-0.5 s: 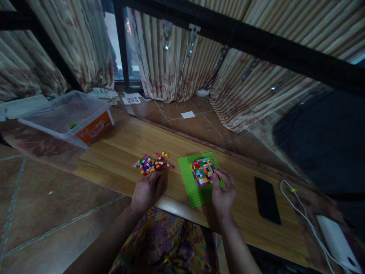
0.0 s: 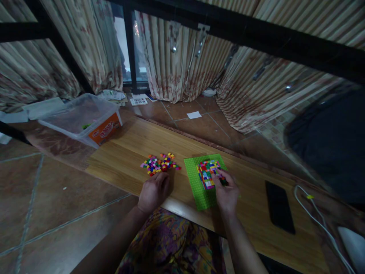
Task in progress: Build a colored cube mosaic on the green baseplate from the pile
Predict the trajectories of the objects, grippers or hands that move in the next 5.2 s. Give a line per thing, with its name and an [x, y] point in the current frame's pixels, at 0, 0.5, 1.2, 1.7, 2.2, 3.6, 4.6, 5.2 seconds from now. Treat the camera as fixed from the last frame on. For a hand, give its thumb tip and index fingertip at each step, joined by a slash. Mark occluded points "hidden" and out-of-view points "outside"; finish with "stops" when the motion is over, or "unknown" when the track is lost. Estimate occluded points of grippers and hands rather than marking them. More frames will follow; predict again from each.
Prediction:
small red cube: [180, 168] [181, 169] [187, 184] [210, 176] [211, 178] hidden hidden hidden
small dark cube: hidden hidden hidden hidden hidden [175, 170] [195, 197] [226, 221]
left hand: [169, 180]/[170, 179] [168, 182]/[170, 181] [169, 182]/[171, 178] [169, 182]/[171, 179] [169, 182]/[171, 179] [161, 181]/[166, 179] [163, 179]/[166, 177] [161, 176]/[165, 175]
right hand: [216, 175]/[217, 171] [183, 172]/[179, 168] [189, 187]/[185, 185] [213, 179]/[208, 175] [213, 178]/[209, 179] [180, 174]/[174, 171] [197, 200]/[191, 198] [228, 226]/[220, 218]

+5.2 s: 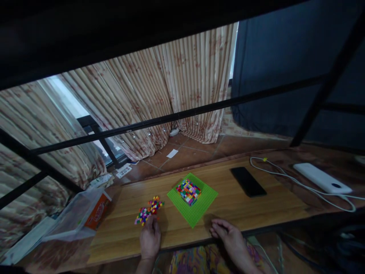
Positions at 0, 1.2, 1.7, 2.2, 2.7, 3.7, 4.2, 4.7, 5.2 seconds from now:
small dark cube: [212, 221] [197, 206] [185, 196] [186, 197] [179, 210] [183, 208] [184, 198] stops
right hand: [212, 224]/[211, 223] [199, 208]/[197, 208] [186, 196]/[184, 198] [187, 198]/[185, 198] [180, 211]/[177, 211] [184, 209]/[183, 209] [185, 197]/[183, 199] stops

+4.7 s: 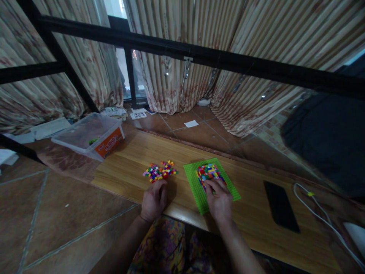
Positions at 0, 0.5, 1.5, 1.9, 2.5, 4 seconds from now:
small pink cube: hidden [175, 172] [175, 176] [199, 191] [221, 180] hidden
right hand: [207, 183]/[203, 183] [208, 185]/[203, 183] [179, 179]/[174, 179] [202, 195]/[197, 192] [221, 182]/[219, 180] [245, 219]/[248, 208]

